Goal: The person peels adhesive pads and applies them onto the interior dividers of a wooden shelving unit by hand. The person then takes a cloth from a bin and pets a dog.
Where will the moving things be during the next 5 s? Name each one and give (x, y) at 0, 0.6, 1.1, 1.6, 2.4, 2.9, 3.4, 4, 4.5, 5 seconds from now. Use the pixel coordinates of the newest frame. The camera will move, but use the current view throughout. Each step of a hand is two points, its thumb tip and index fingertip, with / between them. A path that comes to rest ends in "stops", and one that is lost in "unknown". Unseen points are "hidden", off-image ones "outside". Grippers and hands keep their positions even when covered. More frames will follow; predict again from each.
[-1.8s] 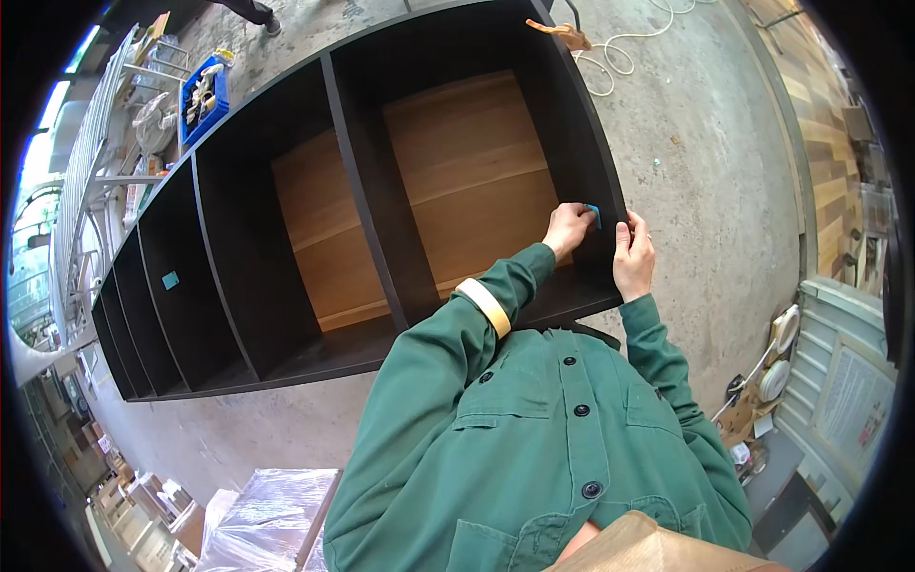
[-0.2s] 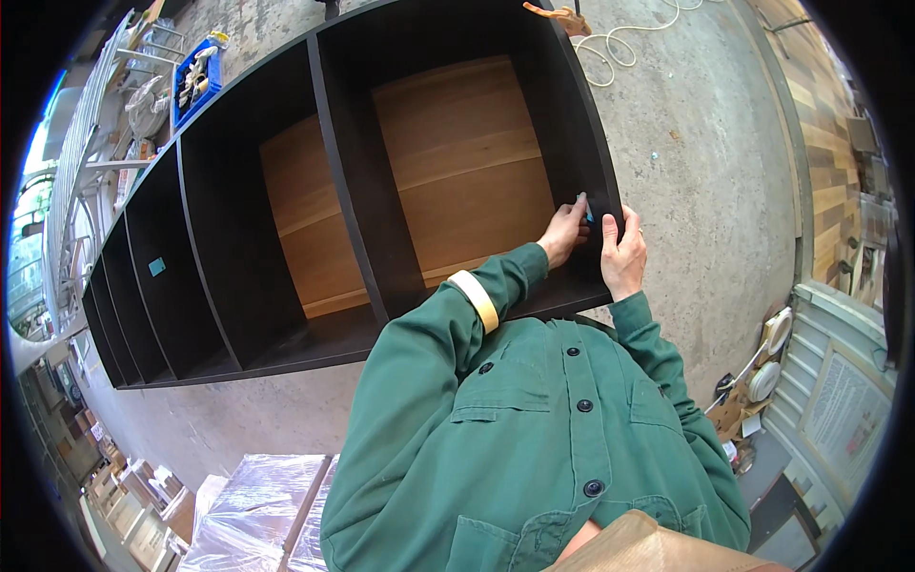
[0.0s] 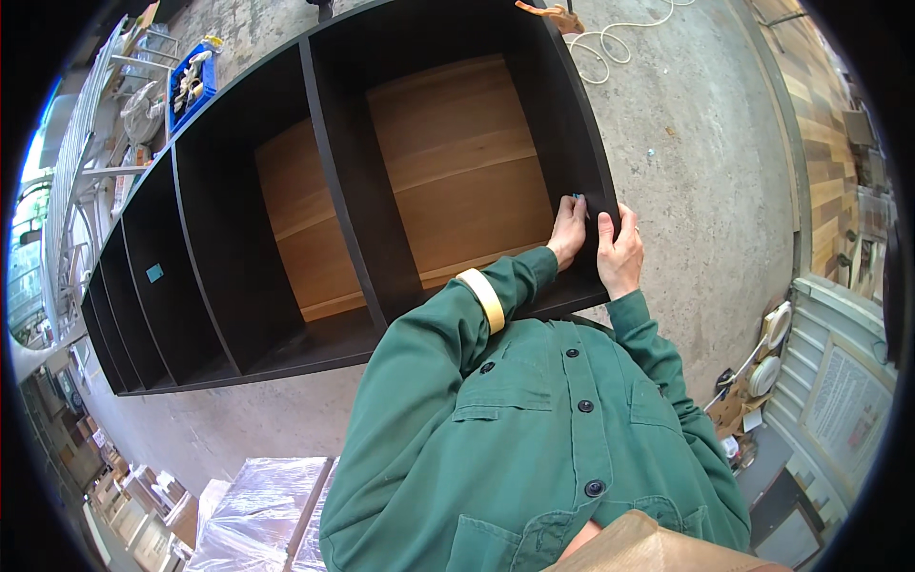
teal adhesive label (growing into a bunch of labels): (579, 202) (578, 209) (528, 203) (344, 309) (298, 328) (362, 233) (381, 241) (392, 247) stops
left hand: (581, 194)/(583, 206) (569, 197)/(566, 207) (530, 195)/(526, 207) (344, 324)/(342, 316) (264, 328)/(283, 320) (337, 162)/(344, 168) (383, 142)/(387, 140) stops
right hand: (606, 213)/(617, 203) (607, 212)/(617, 204) (611, 210)/(621, 200) (488, 194)/(478, 182) (314, 322)/(313, 313) (359, 235)/(362, 235) (376, 243)/(380, 239) (385, 250)/(389, 243) stops

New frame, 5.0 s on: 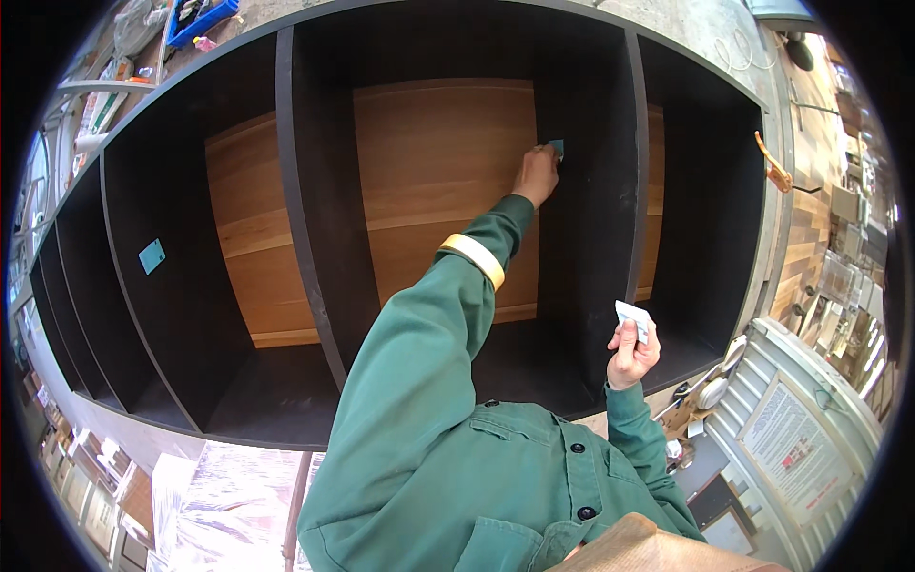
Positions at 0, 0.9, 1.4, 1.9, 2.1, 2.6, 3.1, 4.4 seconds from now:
teal adhesive label (growing into a bunch of labels): (632, 319) (632, 322) (630, 322) (631, 320) (629, 318) (627, 285) (441, 389) (379, 362)
teal adhesive label with white back: (556, 149) (557, 151) (548, 150) (539, 152) (535, 150) (568, 169) (421, 433) hidden
left hand: (553, 158)/(554, 154) (552, 155)/(549, 160) (536, 154)/(538, 159) (522, 155)/(532, 154) (502, 154)/(514, 152) (533, 150)/(532, 157) (422, 412)/(419, 420) (322, 291)/(317, 278)
right hand: (629, 320)/(627, 311) (627, 323)/(626, 316) (625, 324)/(626, 316) (626, 321)/(627, 312) (618, 315)/(617, 307) (621, 285)/(619, 284) (437, 374)/(422, 372) (382, 360)/(377, 357)

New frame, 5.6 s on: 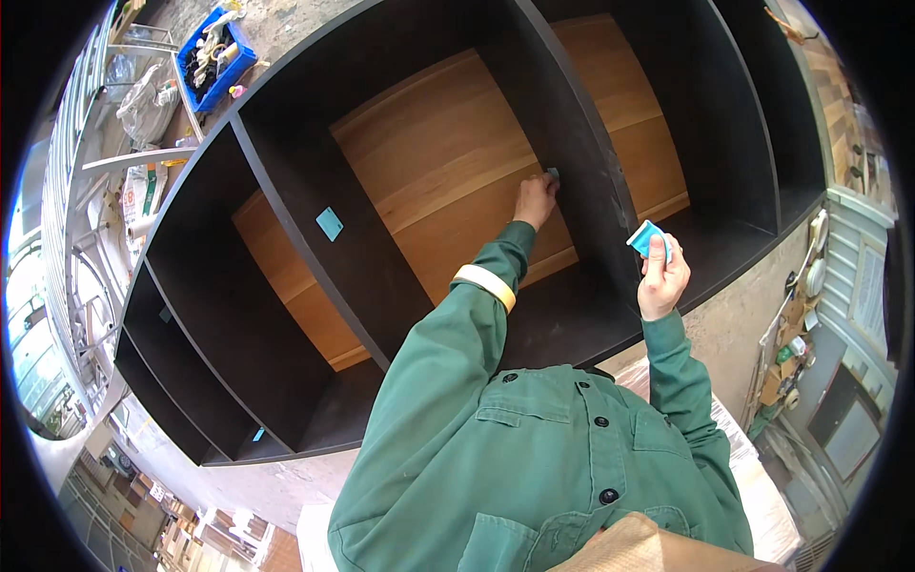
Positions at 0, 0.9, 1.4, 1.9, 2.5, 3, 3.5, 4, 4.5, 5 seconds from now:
teal adhesive label (growing into a bunch of labels): (648, 240) (646, 234) (550, 232) (522, 243) (395, 316) (405, 325) stops
teal adhesive label with white back: (552, 177) (518, 191) (526, 230) hidden hidden hidden hidden hidden hidden hidden
left hand: (553, 184)/(552, 177) (515, 192)/(515, 196) (516, 241)/(517, 244) (408, 251)/(396, 243) (381, 310)/(385, 306) (393, 325)/(390, 334) stops
right hand: (658, 235)/(648, 246) (654, 231)/(647, 233) (540, 237)/(544, 212) (524, 240)/(529, 235) (397, 290)/(385, 284) (322, 210)/(327, 207) (319, 213)/(324, 214) stops

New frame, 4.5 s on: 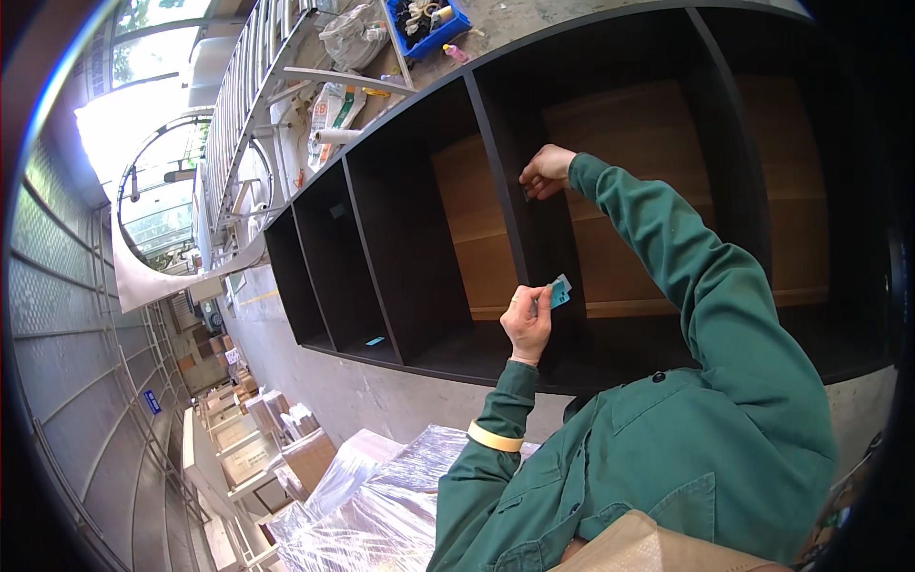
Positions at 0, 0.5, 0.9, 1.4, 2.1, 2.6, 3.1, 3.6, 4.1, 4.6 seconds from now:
right hand: (520, 177)/(524, 182) (522, 174)/(527, 184) (541, 168)/(540, 167) (532, 180)/(532, 175) (531, 180)/(530, 172) (531, 176)/(529, 174) (534, 174)/(535, 172) (537, 177)/(540, 173) (539, 183)/(538, 169) (536, 182)/(538, 180)

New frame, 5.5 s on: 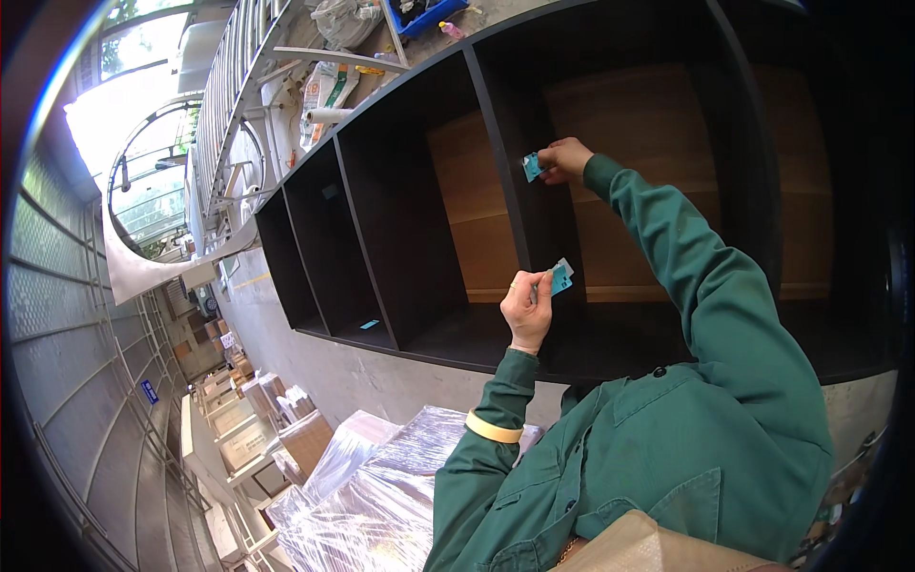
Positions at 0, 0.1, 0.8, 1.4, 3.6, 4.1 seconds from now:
teal adhesive label (growing into a bunch of labels): hidden hidden (540, 275) (536, 257) stops
right hand: (538, 156)/(539, 160) (542, 146)/(544, 150) (545, 260)/(545, 255) (537, 180)/(537, 169) (539, 168)/(542, 164) (548, 158)/(550, 157)

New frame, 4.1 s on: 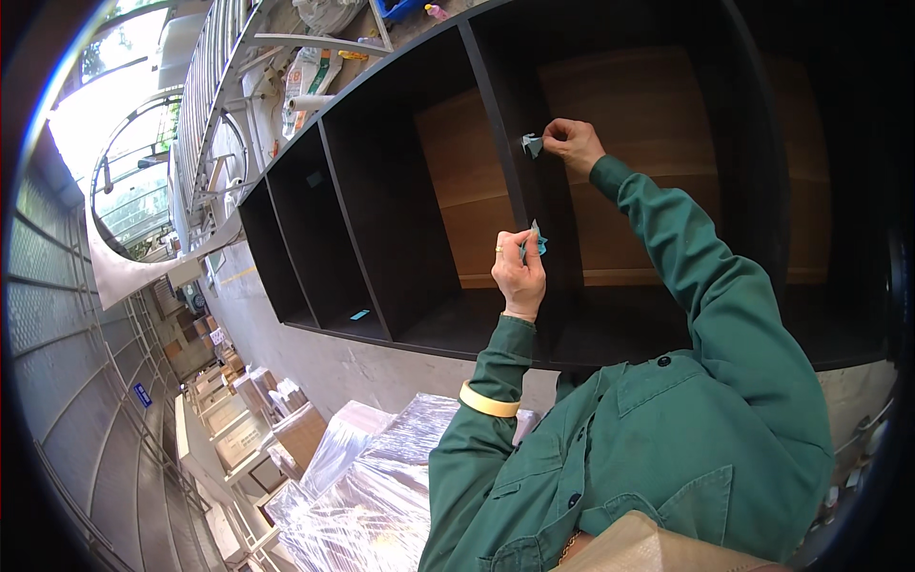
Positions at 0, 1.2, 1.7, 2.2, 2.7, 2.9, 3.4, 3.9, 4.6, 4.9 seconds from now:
teal adhesive label (growing into a bunch of labels): (536, 242) (541, 240) (548, 237) (539, 234) (517, 238) (518, 236) (523, 238) stops
left hand: (533, 231)/(529, 236) (527, 230)/(532, 236) (545, 226)/(540, 234) (530, 225)/(532, 232) (511, 225)/(523, 233) (514, 225)/(524, 235) (528, 227)/(529, 227) stops
right hand: (544, 139)/(546, 138) (556, 191)/(553, 186) (524, 136)/(528, 138) (543, 171)/(545, 172) (535, 242)/(537, 237) (536, 244)/(542, 233) (539, 238)/(541, 225) (529, 143)/(524, 138) stops

